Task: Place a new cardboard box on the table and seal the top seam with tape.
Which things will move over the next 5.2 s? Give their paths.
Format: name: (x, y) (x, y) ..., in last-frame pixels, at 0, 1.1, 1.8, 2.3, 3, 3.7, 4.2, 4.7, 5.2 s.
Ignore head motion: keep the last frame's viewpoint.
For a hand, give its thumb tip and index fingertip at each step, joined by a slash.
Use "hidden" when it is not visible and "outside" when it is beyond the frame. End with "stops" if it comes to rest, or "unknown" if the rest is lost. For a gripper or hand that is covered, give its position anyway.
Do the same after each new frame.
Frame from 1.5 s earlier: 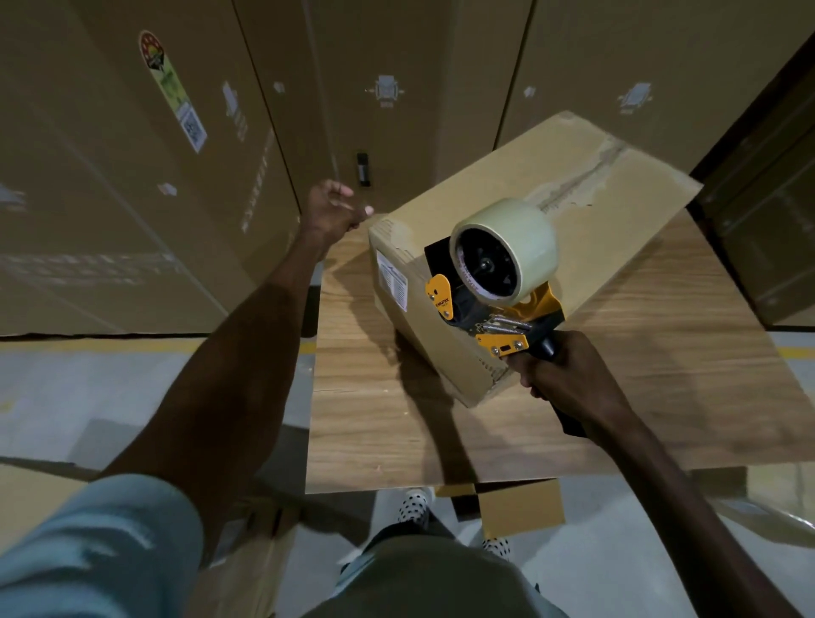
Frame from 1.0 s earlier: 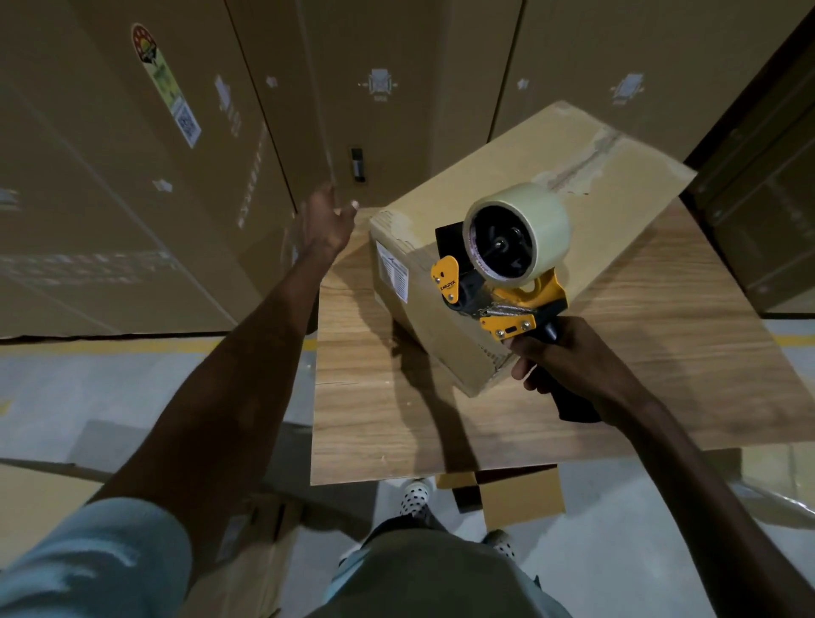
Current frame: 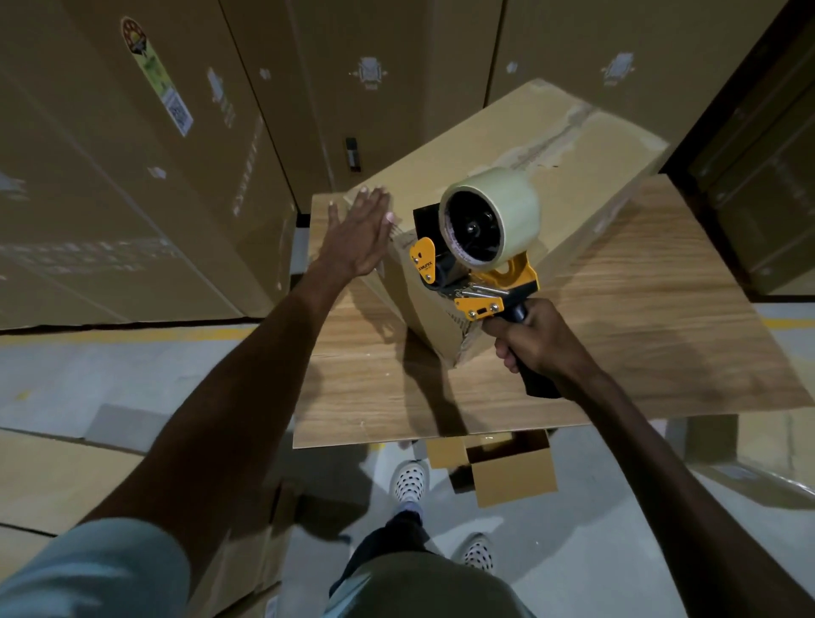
orange and black tape dispenser: (484, 265) (534, 343) (535, 371) (567, 361) (737, 259) (689, 307) stops
cardboard box with torn centre seam: (503, 194) (517, 217) (522, 220) (513, 206) (592, 196) (650, 192) (609, 201) (595, 220) (580, 219)
left hand: (391, 217)/(384, 193) (455, 255)/(437, 220) (454, 254)/(436, 223) (455, 255)/(437, 225) (554, 255)/(540, 221) (556, 254)/(548, 224) (567, 255)/(551, 225) (534, 269)/(529, 236) (521, 265)/(513, 234)
right hand: (484, 321)/(490, 336) (532, 402)/(539, 419) (529, 429)/(535, 438) (548, 411)/(554, 417) (701, 300)/(718, 303) (666, 337)/(664, 349) (686, 335)/(710, 343) (561, 322)/(565, 274) (540, 333)/(538, 268)

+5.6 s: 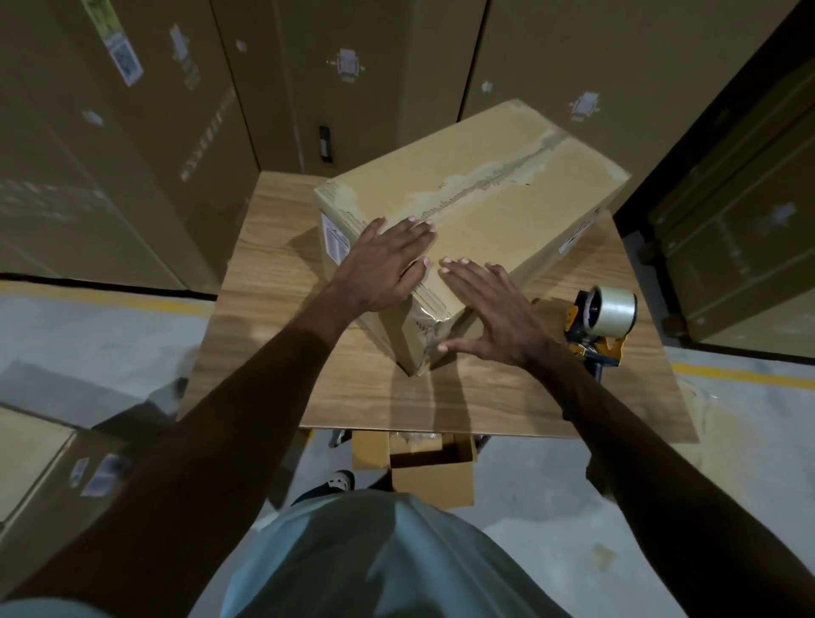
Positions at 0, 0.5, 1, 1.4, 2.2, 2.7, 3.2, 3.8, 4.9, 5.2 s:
cardboard box with torn centre seam: (465, 214) (456, 211) (451, 208) (452, 211) (448, 209) (443, 203) (441, 205) (443, 206) (440, 210) (434, 208)
left hand: (423, 260)/(428, 231) (423, 260)/(427, 232) (424, 262)/(427, 233) (424, 261)/(427, 233) (398, 296)/(407, 233) (442, 298)/(435, 238) (423, 296)/(426, 235) (423, 293)/(433, 244) (444, 303)/(452, 261) (403, 297)/(429, 260)
right hand: (438, 339)/(445, 268) (427, 343)/(449, 268) (416, 339)/(448, 269) (415, 321)/(448, 272) (418, 315)/(449, 267) (470, 312)/(482, 267) (455, 308)/(477, 268) (459, 298)/(482, 258) (471, 301)/(484, 246) (471, 301)/(492, 248)

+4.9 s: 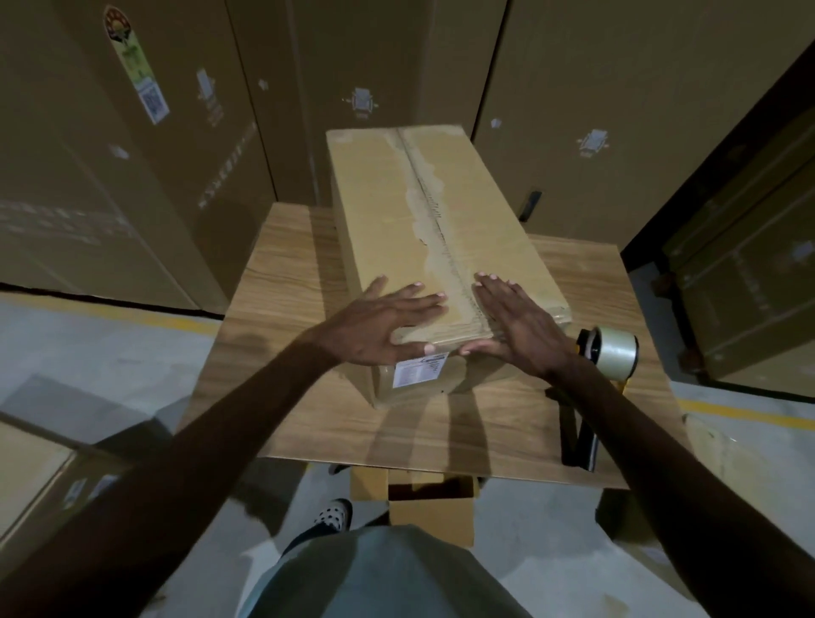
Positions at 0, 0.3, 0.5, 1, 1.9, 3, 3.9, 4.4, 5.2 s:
cardboard box with torn centre seam: (433, 252) (428, 250) (419, 251) (406, 247) (414, 251) (437, 253) (436, 252) (442, 249) (420, 238)
left hand: (432, 346)/(444, 301) (392, 337)/(421, 301) (383, 346)/(417, 303) (375, 343)/(416, 301) (390, 361)/(414, 300) (444, 350)/(414, 302) (397, 329)/(400, 280) (410, 328)/(397, 275) (392, 192)/(384, 167)
right hand: (461, 343)/(479, 286) (461, 343)/(486, 289) (449, 349)/(487, 291) (391, 349)/(456, 297) (427, 348)/(467, 304) (477, 336)/(492, 291) (531, 336)/(513, 302) (506, 346)/(500, 301) (418, 190)/(433, 162)

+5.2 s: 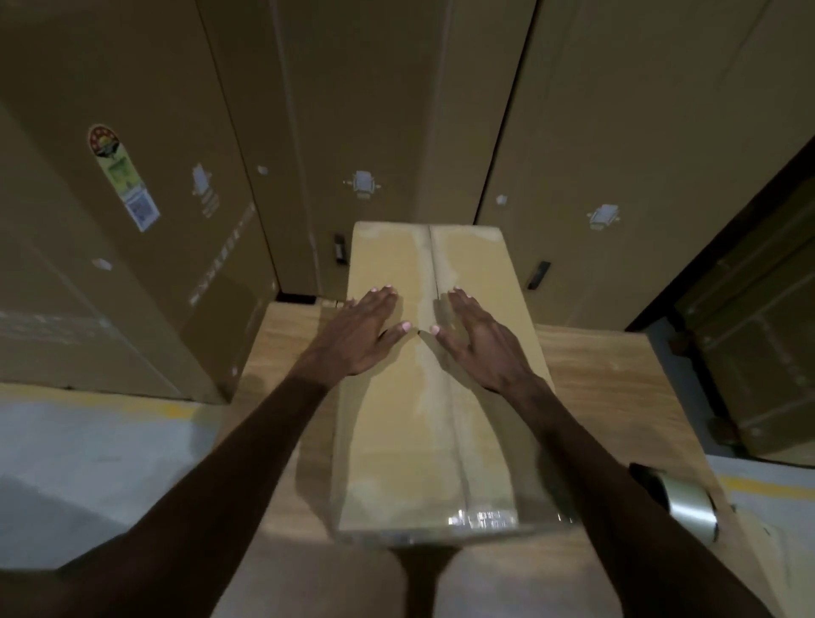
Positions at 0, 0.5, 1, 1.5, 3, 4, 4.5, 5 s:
cardboard box with torn centre seam: (439, 376) (436, 354) (441, 347) (444, 350) (439, 374) (444, 383) (434, 403) (435, 379)
left hand: (405, 324)/(394, 289) (408, 244)/(399, 219) (407, 244)/(385, 216) (407, 243)/(374, 218) (405, 330)/(393, 301) (423, 471)/(408, 418) (456, 584)/(428, 468) (464, 556)/(420, 450)
right hand: (436, 325)/(451, 286) (413, 244)/(429, 221) (421, 241)/(448, 219) (424, 239)/(477, 219) (433, 374)/(437, 346) (446, 488)/(453, 431) (499, 568)/(503, 479) (523, 554)/(517, 457)

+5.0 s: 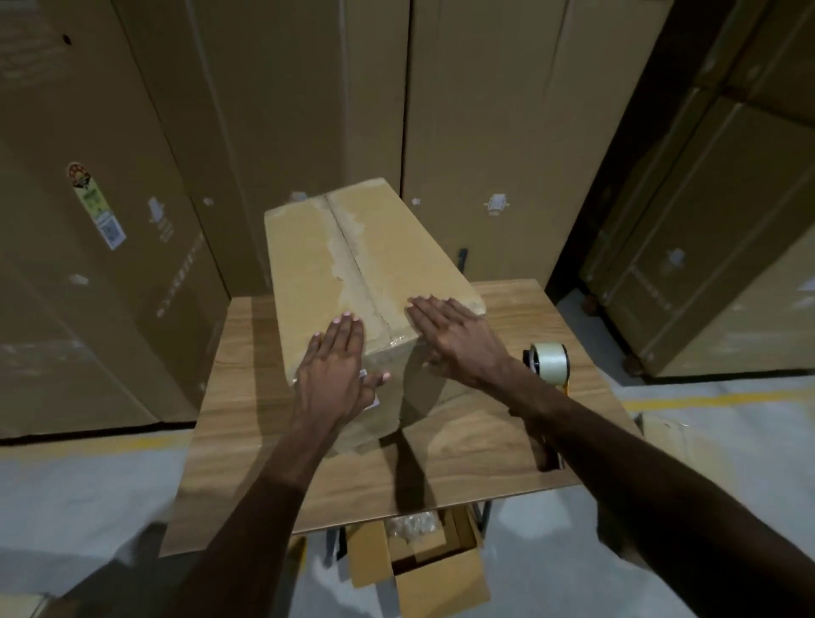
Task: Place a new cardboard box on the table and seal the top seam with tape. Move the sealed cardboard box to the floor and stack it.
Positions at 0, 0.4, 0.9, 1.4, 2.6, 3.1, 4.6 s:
cardboard box with torn centre seam: (367, 293) (496, 199) (778, 335) (794, 433) (728, 454) stops
left hand: (391, 363)/(355, 309) (527, 302)/(504, 223) outside outside outside/(803, 497) outside outside
right hand: (435, 374)/(418, 311) (567, 321)/(579, 241) outside outside outside outside outside

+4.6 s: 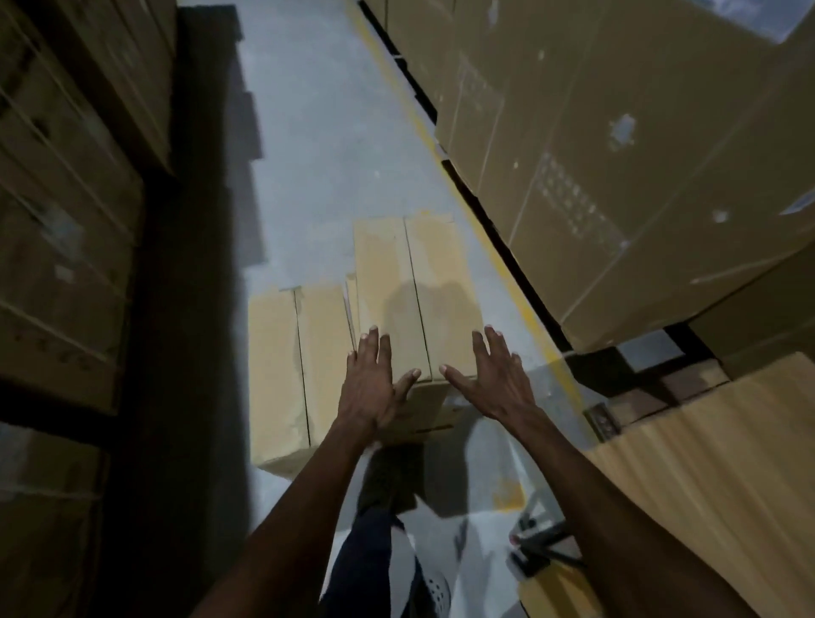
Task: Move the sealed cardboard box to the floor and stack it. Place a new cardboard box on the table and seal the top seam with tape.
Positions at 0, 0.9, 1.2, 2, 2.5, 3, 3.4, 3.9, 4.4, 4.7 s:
cardboard box with peeled flap patches: (415, 306) (419, 331) (429, 365) (741, 534) outside outside outside outside outside outside
left hand: (415, 365)/(381, 328) (418, 304)/(372, 288) (435, 328)/(381, 312) outside/(792, 496) outside outside outside outside outside outside
right hand: (443, 366)/(477, 328) (415, 304)/(460, 285) (431, 328)/(489, 311) outside outside outside outside outside outside outside

